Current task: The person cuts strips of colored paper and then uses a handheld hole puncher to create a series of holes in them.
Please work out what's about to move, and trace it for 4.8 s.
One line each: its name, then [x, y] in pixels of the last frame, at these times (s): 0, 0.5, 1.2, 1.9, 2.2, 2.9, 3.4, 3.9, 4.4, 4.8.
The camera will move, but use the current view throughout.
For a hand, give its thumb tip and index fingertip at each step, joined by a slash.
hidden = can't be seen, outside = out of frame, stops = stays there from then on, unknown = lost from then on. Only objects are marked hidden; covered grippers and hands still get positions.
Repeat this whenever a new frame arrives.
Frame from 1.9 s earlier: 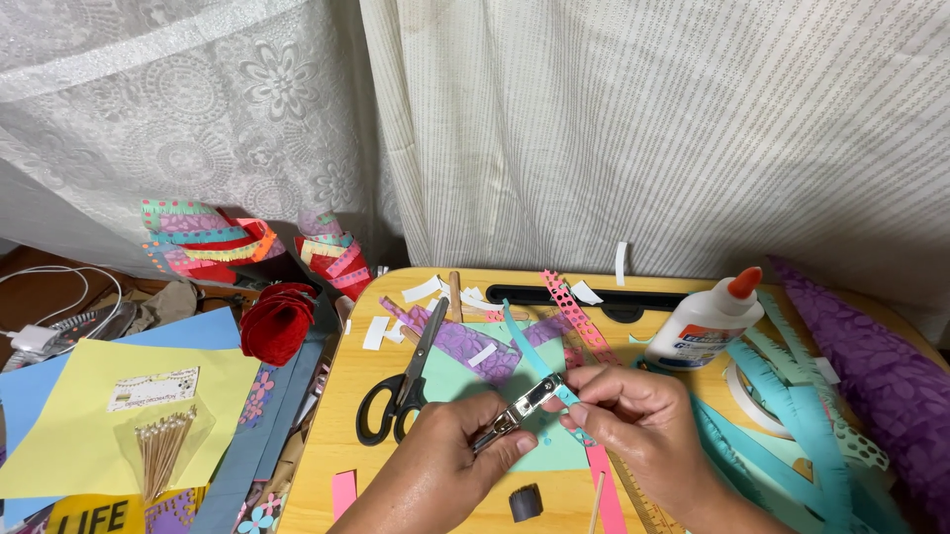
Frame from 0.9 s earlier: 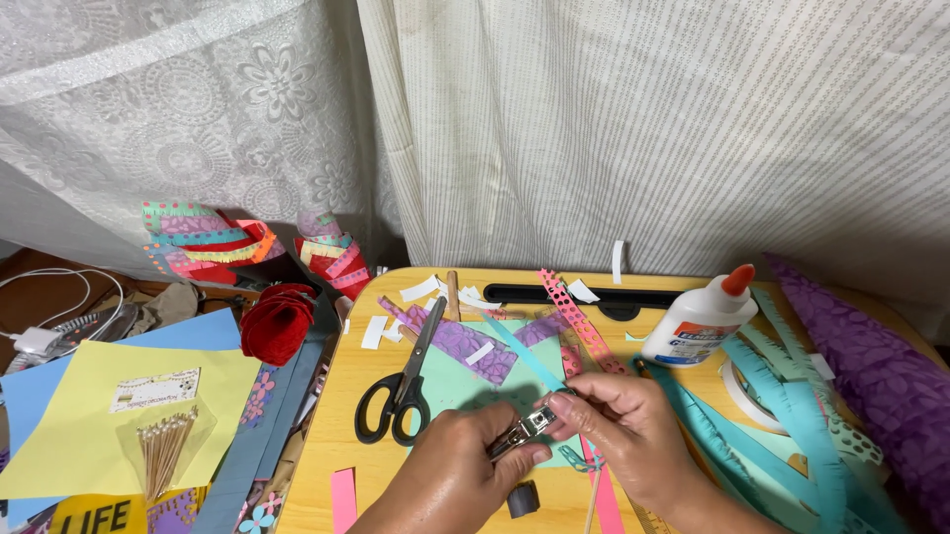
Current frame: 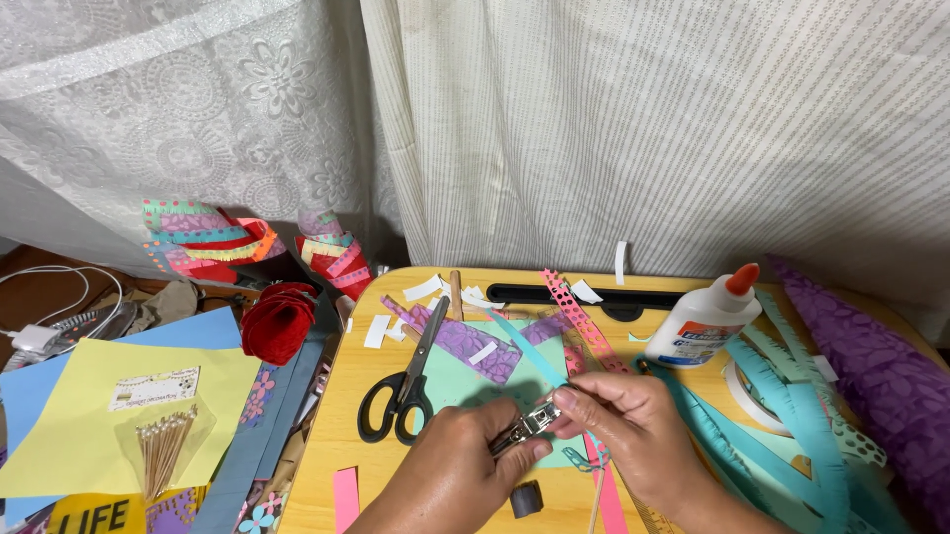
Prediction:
metal handheld hole puncher: [525, 426] [516, 411] [519, 417] [515, 406] [516, 406] [515, 411] [521, 426] [527, 428] [520, 420] [516, 405]
left hand: [540, 447]/[496, 453] [530, 434]/[512, 442] [524, 440]/[497, 458] [522, 430]/[500, 449] [525, 434]/[510, 446] [528, 438]/[503, 449] [541, 454]/[505, 455] [543, 453]/[496, 457] [540, 442]/[490, 452] [527, 430]/[495, 445]
right hand: [561, 394]/[548, 408] [569, 404]/[572, 400] [571, 405]/[574, 403] [574, 407]/[581, 408] [574, 408]/[581, 408] [571, 413]/[579, 410] [561, 396]/[553, 416] [564, 393]/[557, 418] [561, 390]/[552, 407] [563, 396]/[567, 398]

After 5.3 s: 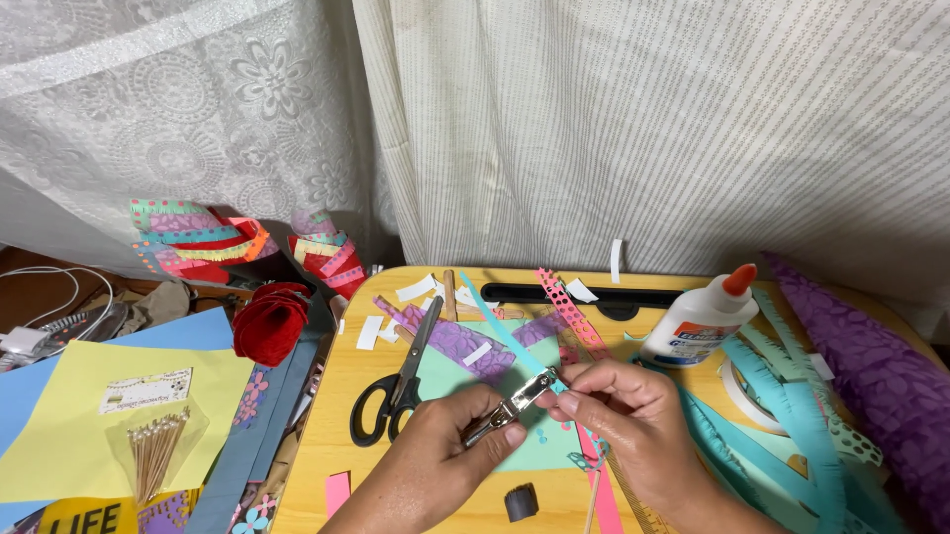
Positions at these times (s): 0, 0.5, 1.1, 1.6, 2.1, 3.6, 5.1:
metal handheld hole puncher: [512, 406] [508, 402] [510, 406] [511, 408] [518, 429] [512, 414] [504, 408]
left hand: [520, 430]/[503, 443] [517, 427]/[487, 447] [520, 432]/[494, 448] [526, 435]/[496, 444] [538, 453]/[507, 442] [524, 438]/[507, 442] [510, 434]/[483, 452]
right hand: [563, 400]/[568, 407] [564, 405]/[569, 411] [564, 408]/[568, 409] [568, 405]/[572, 400] [555, 403]/[553, 429] [558, 404]/[561, 408] [562, 412]/[566, 415]

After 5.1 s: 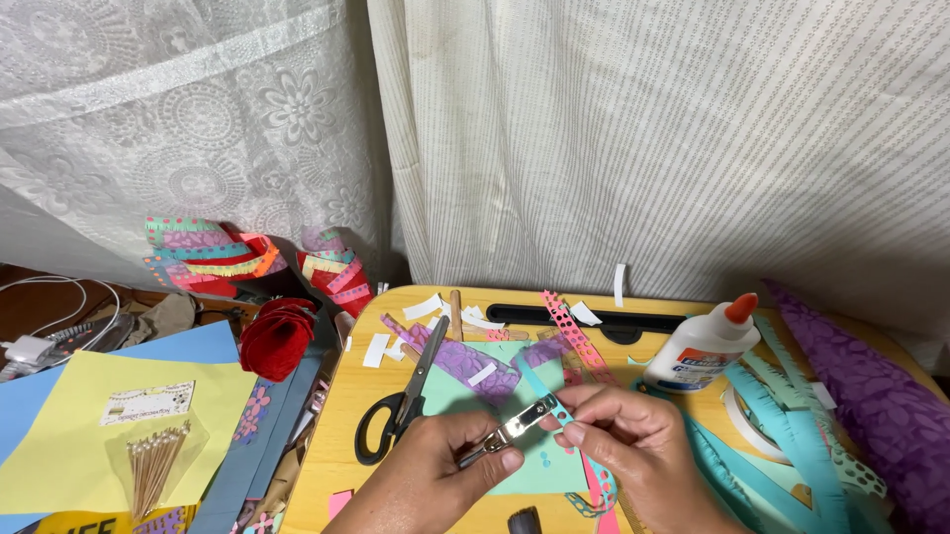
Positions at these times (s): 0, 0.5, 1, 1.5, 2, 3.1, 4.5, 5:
metal handheld hole puncher: [511, 429] [514, 430] [515, 433] [514, 434] [521, 449] [512, 429] [513, 432] [508, 425]
left hand: [517, 455]/[489, 473] [527, 457]/[494, 476] [530, 463]/[487, 477] [531, 462]/[478, 474] [541, 473]/[530, 454] [528, 450]/[485, 462] [526, 453]/[499, 472] [520, 445]/[507, 468]
right hand: [568, 434]/[572, 438] [564, 439]/[570, 436] [565, 440]/[571, 438] [566, 442]/[573, 440] [556, 427]/[549, 445] [561, 426]/[563, 425] [571, 424]/[570, 427] [568, 432]/[570, 432]

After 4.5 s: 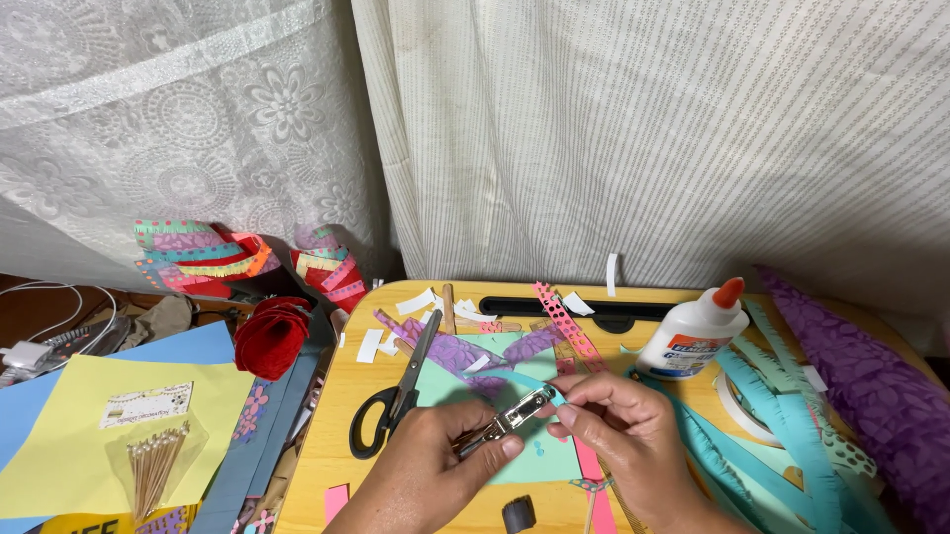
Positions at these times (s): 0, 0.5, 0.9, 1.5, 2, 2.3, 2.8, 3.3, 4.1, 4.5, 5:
narrow turquoise paper strip with punched holes: [558, 400] [554, 406] [556, 411] [561, 411] [563, 404] [562, 404] [563, 405] [562, 406] [561, 408] [569, 416] [554, 407]
left hand: [519, 442]/[493, 462] [513, 434]/[501, 457] [512, 432]/[500, 455] [512, 436]/[504, 457] [517, 441]/[495, 463] [519, 442]/[506, 458] [523, 446]/[492, 464] [523, 446]/[492, 467] [524, 448]/[520, 452] [525, 449]/[478, 458] [532, 461]/[504, 439]
right hand: [564, 412]/[563, 415] [561, 420]/[563, 420] [563, 423]/[566, 433] [571, 423]/[584, 432] [571, 419]/[580, 426] [569, 423]/[581, 428] [564, 420]/[578, 425] [565, 422]/[578, 426] [563, 424]/[575, 424] [588, 407]/[566, 414] [551, 420]/[545, 406]

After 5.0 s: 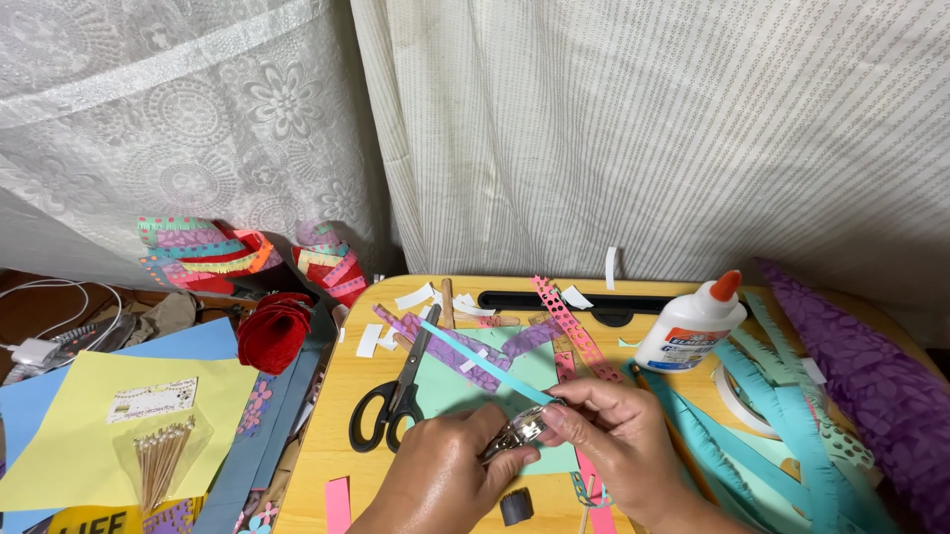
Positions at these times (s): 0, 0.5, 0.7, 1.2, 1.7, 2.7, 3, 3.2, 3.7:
metal handheld hole puncher: [515, 432] [517, 437] [516, 434] [507, 417] [505, 412] [512, 399] [513, 401] stops
left hand: [530, 456]/[502, 434] [531, 461]/[492, 455] [530, 457]/[494, 456] [506, 439]/[479, 447] [501, 430]/[513, 387] [513, 425]/[513, 436] [515, 424]/[491, 453] [526, 440]/[505, 444] [525, 441]/[514, 436]
right hand: [549, 415]/[543, 401] [549, 411]/[544, 415] [548, 409]/[543, 406] [559, 402]/[544, 402] [559, 400]/[548, 400] [551, 406]/[550, 409] [559, 408]/[559, 408] [558, 413]/[561, 409] [558, 411]/[562, 416]

